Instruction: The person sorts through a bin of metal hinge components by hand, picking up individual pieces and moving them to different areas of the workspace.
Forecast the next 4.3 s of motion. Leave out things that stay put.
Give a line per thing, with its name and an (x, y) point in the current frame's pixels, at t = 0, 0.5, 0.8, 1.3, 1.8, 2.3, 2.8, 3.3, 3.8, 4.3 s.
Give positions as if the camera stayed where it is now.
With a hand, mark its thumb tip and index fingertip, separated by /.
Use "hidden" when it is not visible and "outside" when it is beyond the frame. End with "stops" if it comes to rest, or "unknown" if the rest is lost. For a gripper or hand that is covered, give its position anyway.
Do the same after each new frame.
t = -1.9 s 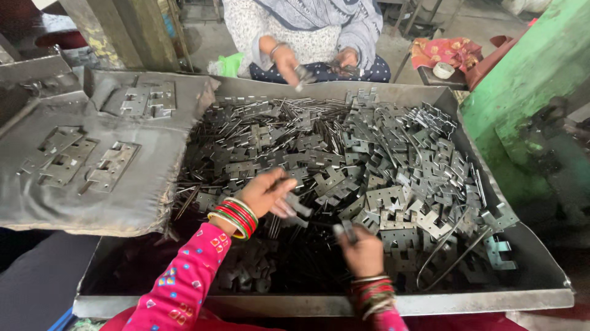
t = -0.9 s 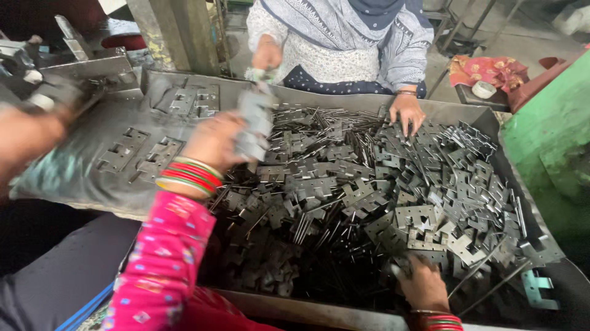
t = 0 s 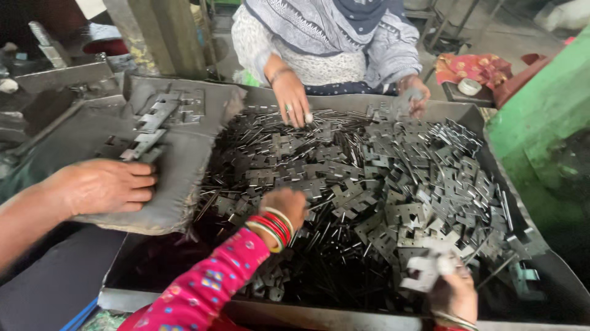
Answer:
steel hinge: hidden hidden (312, 211) (332, 207) (350, 221) (343, 217) (157, 146) (168, 166) stops
notched steel hinge leaf: (426, 269) (379, 237) (353, 232) (391, 242) (373, 255) hidden hidden hidden hidden hidden
notched steel hinge leaf: hidden hidden hidden hidden hidden hidden (376, 234) (407, 245) (378, 247) (379, 249)
left hand: (300, 209)/(297, 208) (303, 219)/(290, 211) (311, 219)/(292, 211) (331, 191)/(325, 200) (345, 229)/(348, 217) (334, 226)/(340, 217) (161, 155)/(163, 158) (304, 244)/(301, 232) (290, 246)/(290, 238) (309, 211)/(313, 195)
right hand: (432, 263)/(428, 253) (366, 240)/(370, 236) (348, 243)/(358, 237) (379, 237)/(387, 234) (394, 241)/(378, 236) (379, 262)/(389, 239) (383, 259)/(391, 237) (397, 250)/(410, 234) (364, 252)/(367, 247) (366, 249)/(367, 242)

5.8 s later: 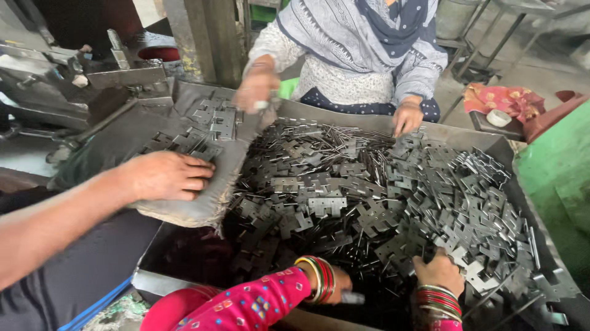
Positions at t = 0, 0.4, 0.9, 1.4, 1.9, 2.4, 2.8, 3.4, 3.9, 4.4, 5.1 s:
steel hinge: (350, 297) (336, 219) (193, 148) (207, 168) (207, 168) (207, 168) (207, 168) hidden hidden hidden hidden
notched steel hinge leaf: (428, 253) (441, 271) (432, 268) (470, 298) hidden hidden hidden hidden hidden hidden hidden
steel hinge: hidden hidden hidden hidden (351, 223) (355, 212) (365, 244) (196, 145) (194, 167) hidden hidden
notched steel hinge leaf: hidden hidden hidden hidden hidden hidden hidden (447, 258) (487, 286) (445, 271) (433, 281)
left hand: (334, 295)/(342, 293) (322, 228)/(321, 223) (217, 154)/(210, 146) (343, 245)/(340, 239) (353, 189)/(359, 215) (358, 210)/(357, 206) (354, 256)/(354, 242) (203, 149)/(201, 154) (341, 228)/(341, 221) (367, 228)/(366, 219) (361, 227)/(361, 223)
right hand: (414, 259)/(438, 257) (467, 267)/(466, 255) (467, 272)/(461, 261) (483, 288)/(470, 281) (364, 258)/(370, 255) (447, 268)/(440, 264) (390, 262)/(391, 252) (451, 257)/(459, 251) (503, 297)/(491, 275) (429, 265)/(430, 260) (440, 267)/(429, 259)

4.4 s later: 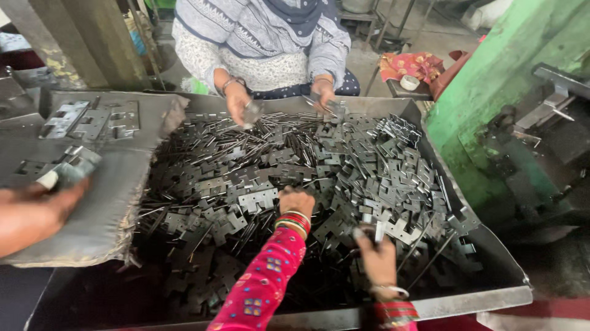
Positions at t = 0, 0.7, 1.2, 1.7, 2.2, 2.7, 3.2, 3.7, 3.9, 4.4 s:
notched steel hinge leaf: (372, 234) (362, 247) hidden hidden hidden hidden hidden hidden hidden hidden
steel hinge: hidden (285, 214) (261, 199) (61, 178) (71, 194) (71, 194) (71, 194) (71, 194) (71, 194) hidden
notched steel hinge leaf: hidden hidden hidden (373, 240) (400, 266) (342, 242) (379, 262) hidden hidden hidden
steel hinge: hidden hidden hidden hidden hidden hidden (270, 190) (300, 233) (278, 206) (78, 158)
left hand: (302, 209)/(300, 200) (283, 214)/(285, 208) (251, 218)/(250, 203) (68, 175)/(60, 170) (303, 218)/(300, 210) (307, 206)/(298, 196) (259, 204)/(259, 185) (292, 237)/(292, 224) (265, 215)/(265, 201) (82, 165)/(80, 162)
right hand: (356, 233)/(358, 227) (366, 232)/(356, 227) (354, 226)/(373, 225) (380, 237)/(387, 228) (413, 246)/(399, 235) (341, 255)/(343, 248) (393, 232)/(385, 231) (339, 230)/(346, 224) (358, 229)/(362, 220) (353, 230)/(364, 224)

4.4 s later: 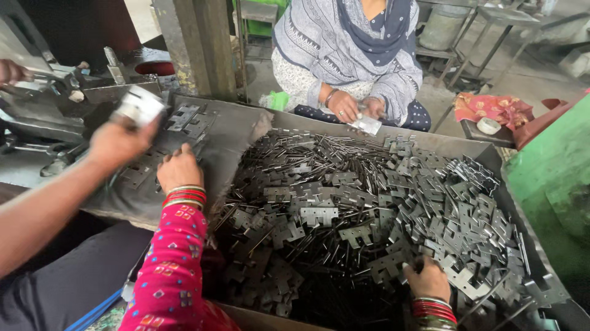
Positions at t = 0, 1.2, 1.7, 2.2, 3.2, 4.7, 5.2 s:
steel hinge: (189, 152) (184, 180) (184, 180) hidden hidden hidden hidden
steel hinge: hidden hidden (346, 228) (351, 237) (174, 176) hidden hidden
notched steel hinge leaf: (392, 265) (397, 273) (412, 280) hidden hidden hidden hidden
steel hinge: hidden hidden hidden hidden hidden (288, 280) (345, 257)
left hand: (187, 158)/(186, 155) (362, 235)/(352, 226) (345, 229)/(349, 221) (343, 241)/(345, 231) (251, 182)/(249, 178) (280, 276)/(278, 260) (336, 266)/(337, 248)
right hand: (406, 266)/(418, 263) (380, 288)/(390, 285) (429, 270)/(417, 265) (384, 272)/(398, 268) (409, 270)/(431, 260) (405, 270)/(397, 267) (354, 261)/(346, 253)

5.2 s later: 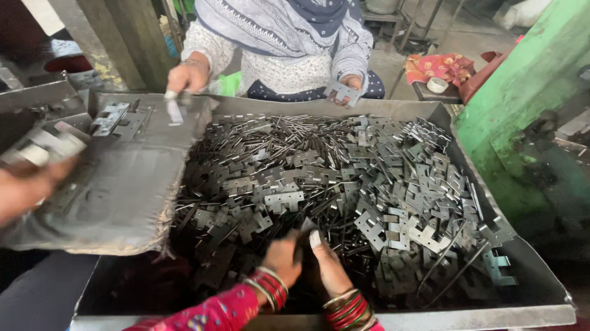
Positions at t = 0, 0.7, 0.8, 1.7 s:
steel hinge: (306, 237) (101, 185) stops
notched steel hinge leaf: hidden hidden (359, 215) (291, 253)
left hand: (301, 247)/(300, 229) (208, 180)/(191, 162) (251, 218)/(249, 203) (260, 239)/(259, 225)
right hand: (318, 239)/(310, 232) (354, 231)/(368, 221) (353, 233)/(367, 223) (293, 264)/(294, 252)

